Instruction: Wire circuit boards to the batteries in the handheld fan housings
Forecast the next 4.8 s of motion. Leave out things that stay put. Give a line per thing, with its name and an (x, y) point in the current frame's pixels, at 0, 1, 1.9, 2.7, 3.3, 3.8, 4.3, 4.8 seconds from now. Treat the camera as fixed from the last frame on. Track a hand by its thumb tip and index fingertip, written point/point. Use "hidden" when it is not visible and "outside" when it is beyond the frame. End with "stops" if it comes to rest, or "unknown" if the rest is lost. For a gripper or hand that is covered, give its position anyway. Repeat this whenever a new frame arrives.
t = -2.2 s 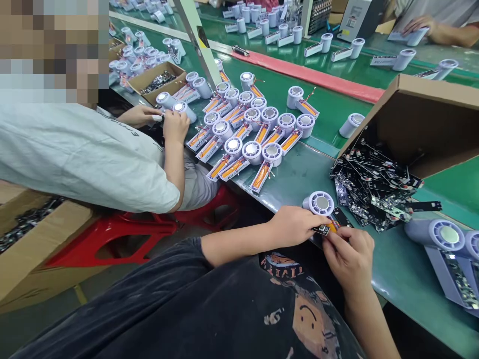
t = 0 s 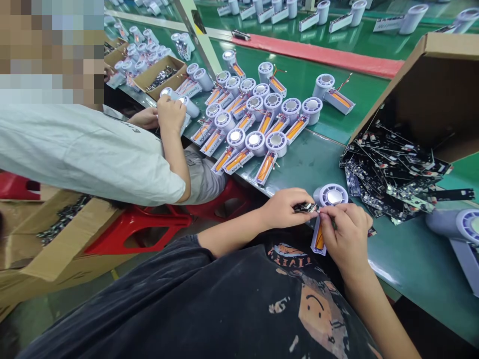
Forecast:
left hand: (317, 215)/(313, 214) (323, 211)/(311, 215) (305, 215)/(315, 214) (307, 217)/(320, 207) (307, 217)/(315, 205) (307, 220)/(316, 213) (304, 214)/(310, 204) (303, 221)/(320, 214)
right hand: (323, 212)/(319, 212) (320, 212)/(317, 210) (312, 211)/(314, 220) (316, 210)/(317, 223) (315, 214)/(316, 209) (317, 215)/(316, 216) (334, 226)/(337, 211) (332, 234)/(321, 223)

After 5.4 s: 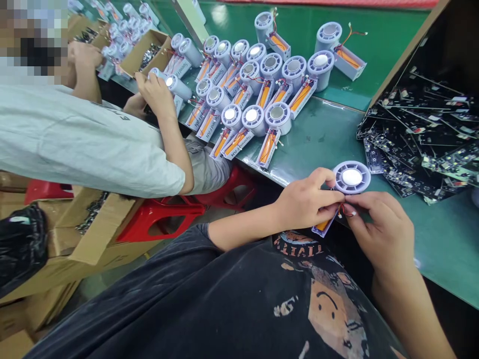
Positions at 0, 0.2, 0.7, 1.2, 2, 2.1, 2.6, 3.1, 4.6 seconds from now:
lavender handheld fan housing: (344, 191) (345, 191) (342, 190) (337, 187) (340, 198) (337, 192) stops
left hand: (338, 204)/(339, 201) (338, 202)/(340, 201) (340, 195)/(339, 195) (336, 181)/(331, 185) (331, 212)/(331, 215) (332, 200)/(334, 202) (332, 204)/(335, 200) (332, 206)/(343, 203) (309, 208)/(330, 184)
right hand: (345, 204)/(343, 200) (343, 205)/(342, 199) (351, 203)/(350, 207) (344, 200)/(340, 195) (355, 193)/(356, 198) (355, 199)/(359, 201) (337, 202)/(334, 195) (334, 202)/(326, 202) (322, 206)/(323, 207)

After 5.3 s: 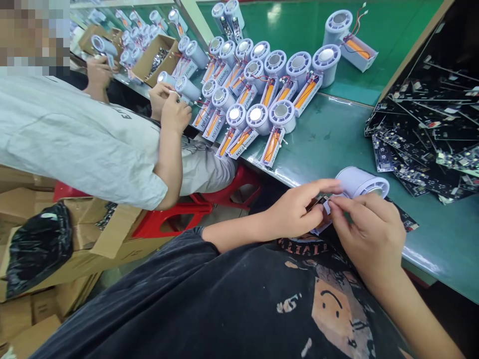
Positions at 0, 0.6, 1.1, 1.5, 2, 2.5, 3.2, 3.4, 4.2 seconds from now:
lavender handheld fan housing: (348, 192) (347, 193) (347, 193) (348, 193) (347, 191) (339, 188) stops
narrow black circuit board: (318, 201) (317, 208) (316, 208) (318, 208) (321, 202) (306, 200) (309, 198) (317, 193) (319, 196)
left hand: (320, 208)/(343, 187) (332, 207)/(331, 193) (332, 210)/(330, 199) (334, 212)/(332, 201) (337, 205)/(331, 194) (321, 183)/(318, 175) (325, 199)/(327, 200) (325, 201)/(327, 187) (334, 204)/(329, 193)
right hand: (333, 203)/(331, 204) (338, 205)/(334, 203) (339, 202)/(337, 205) (339, 203)/(337, 206) (348, 206)/(350, 204) (339, 210)/(330, 203) (331, 200)/(327, 196) (337, 198)/(334, 197) (337, 200)/(333, 199)

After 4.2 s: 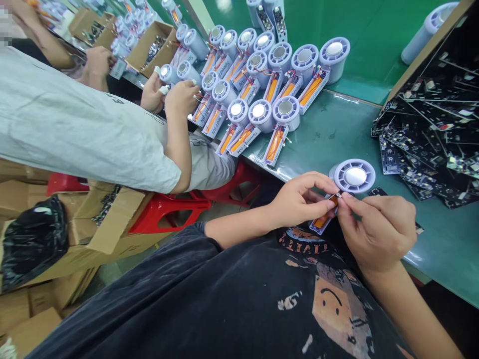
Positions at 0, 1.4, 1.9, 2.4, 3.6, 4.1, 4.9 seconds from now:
lavender handheld fan housing: (343, 190) (341, 192) (348, 177) (350, 169) (341, 180) (343, 179) (343, 185)
narrow black circuit board: (323, 198) (331, 194) (353, 206) (351, 203) (341, 202) (350, 206) (361, 200)
left hand: (339, 207)/(333, 195) (337, 202)/(339, 188) (328, 195)/(353, 178) (341, 180)/(348, 186) (328, 193)/(336, 193) (331, 194)/(345, 177) (337, 189)/(354, 167)
right hand: (341, 203)/(338, 202) (331, 215)/(342, 218) (352, 204)/(341, 202) (345, 201)/(338, 201) (334, 203)/(329, 207) (342, 203)/(344, 217) (354, 192)/(358, 184)

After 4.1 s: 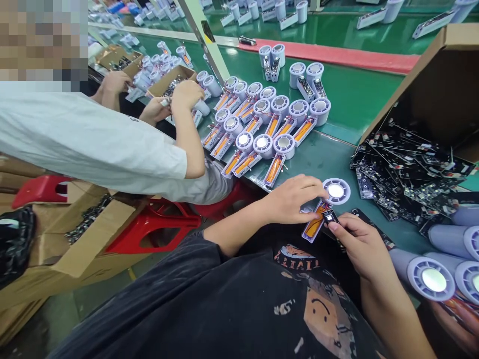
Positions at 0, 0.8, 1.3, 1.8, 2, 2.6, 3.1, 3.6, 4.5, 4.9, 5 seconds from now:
lavender handheld fan housing: (329, 201) (329, 206) (328, 215) (330, 209) (334, 206) (333, 207) (333, 210) (333, 215) (329, 212) (319, 207) (320, 207)
narrow black circuit board: (335, 224) (343, 220) (334, 224) (344, 216) (347, 212) (348, 214) (343, 215) (341, 218) (337, 218) (329, 212) (330, 213)
left hand: (320, 214)/(330, 200) (324, 210)/(337, 191) (327, 208)/(337, 208) (326, 208)/(328, 208) (329, 199)/(334, 203) (325, 200)/(329, 206) (324, 197)/(328, 203) (321, 207)/(326, 206) (316, 211)/(321, 211) (310, 209)/(324, 198) (310, 208)/(321, 200)
right hand: (328, 221)/(330, 234) (338, 212)/(341, 206) (328, 222)/(330, 217) (340, 217)/(335, 211) (343, 213)/(340, 207) (340, 214)/(339, 205) (337, 217)/(336, 206) (336, 220)/(333, 209) (334, 220)/(328, 207) (333, 216)/(327, 205) (330, 213)/(324, 205)

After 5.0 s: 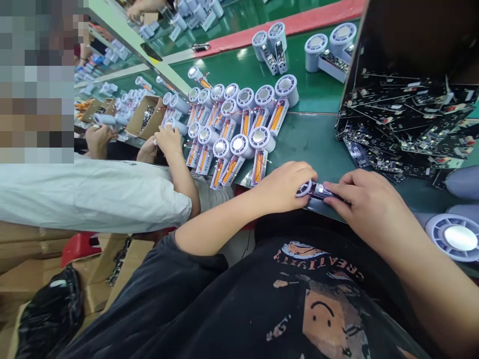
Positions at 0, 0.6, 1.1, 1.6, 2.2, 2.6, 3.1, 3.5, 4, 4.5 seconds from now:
lavender handheld fan housing: (315, 191) (323, 194) (323, 196) (315, 193) (320, 188) outside hidden outside stops
narrow black circuit board: (327, 194) (341, 198) (338, 198) (333, 193) (341, 189) hidden hidden hidden hidden hidden
lavender handheld fan housing: (458, 241) (458, 241) (458, 241) (458, 241) (458, 241) (458, 241) (458, 241) (458, 241) (427, 228) (412, 229)
lavender handheld fan housing: (465, 182) (465, 182) (465, 182) (465, 182) (465, 182) (465, 182) outside hidden outside hidden
left hand: (305, 195)/(314, 184) (316, 194)/(316, 188) (317, 194)/(316, 189) (315, 194)/(313, 189) (327, 191)/(330, 180) unknown
right hand: (327, 195)/(320, 188) (336, 198)/(335, 180) (343, 199)/(339, 193) (426, 247)/(451, 223) outside (454, 255)/outside outside (455, 255)/outside outside outside

